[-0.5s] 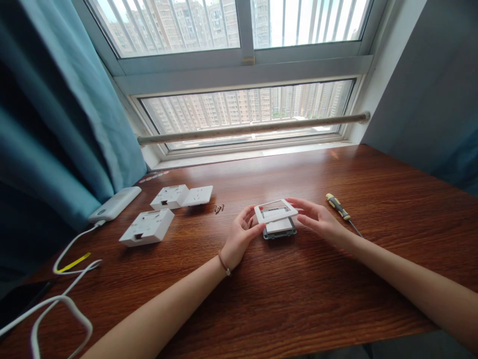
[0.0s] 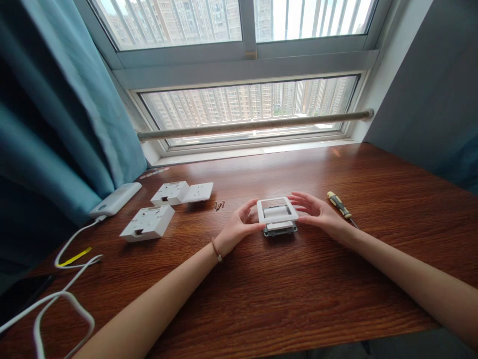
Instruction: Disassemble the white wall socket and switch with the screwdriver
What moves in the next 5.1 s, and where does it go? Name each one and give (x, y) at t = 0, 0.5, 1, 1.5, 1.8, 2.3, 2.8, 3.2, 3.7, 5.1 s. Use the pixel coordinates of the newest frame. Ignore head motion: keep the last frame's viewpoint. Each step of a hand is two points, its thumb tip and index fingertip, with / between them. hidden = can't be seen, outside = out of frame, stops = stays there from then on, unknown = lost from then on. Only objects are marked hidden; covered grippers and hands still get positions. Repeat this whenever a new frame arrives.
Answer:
white square switch cover frame: (277, 209) (279, 217) stops
left hand: (266, 226)/(264, 201) (266, 235)/(265, 204) (269, 239)/(265, 206) (269, 235)/(266, 207) (270, 236)/(265, 206) (271, 233)/(266, 208) (272, 235)/(268, 207) (272, 235)/(266, 207) (272, 236)/(269, 207) (265, 218)/(260, 204)
right hand: (299, 219)/(292, 194) (300, 228)/(290, 197) (300, 228)/(290, 197) (300, 229)/(289, 198) (299, 230)/(289, 199) (298, 231)/(287, 201) (298, 231)/(288, 202) (298, 232)/(287, 203) (298, 233)/(285, 206) (289, 221)/(290, 217)

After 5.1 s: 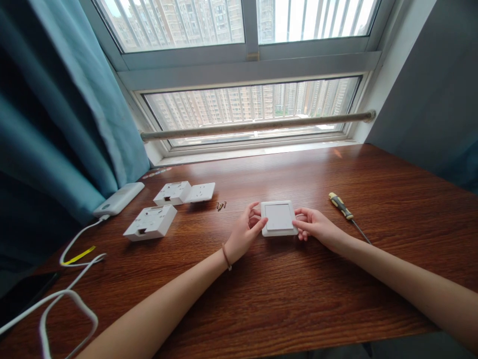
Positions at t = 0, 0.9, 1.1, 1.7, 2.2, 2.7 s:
white square switch cover frame: (279, 218) (279, 225) (280, 225) (281, 214) (263, 208) (188, 222)
white rocker switch body: (279, 217) (280, 223) (281, 223) (281, 212) (263, 206) (188, 220)
left hand: (267, 219)/(262, 204) (269, 224)/(269, 208) (270, 224)/(270, 209) (266, 219)/(268, 210) (257, 212)/(258, 210) (183, 227)/(183, 223)
right hand: (291, 222)/(291, 218) (297, 213)/(288, 227) (298, 211)/(287, 223) (298, 213)/(288, 213) (295, 221)/(286, 217) (296, 216)/(288, 219)

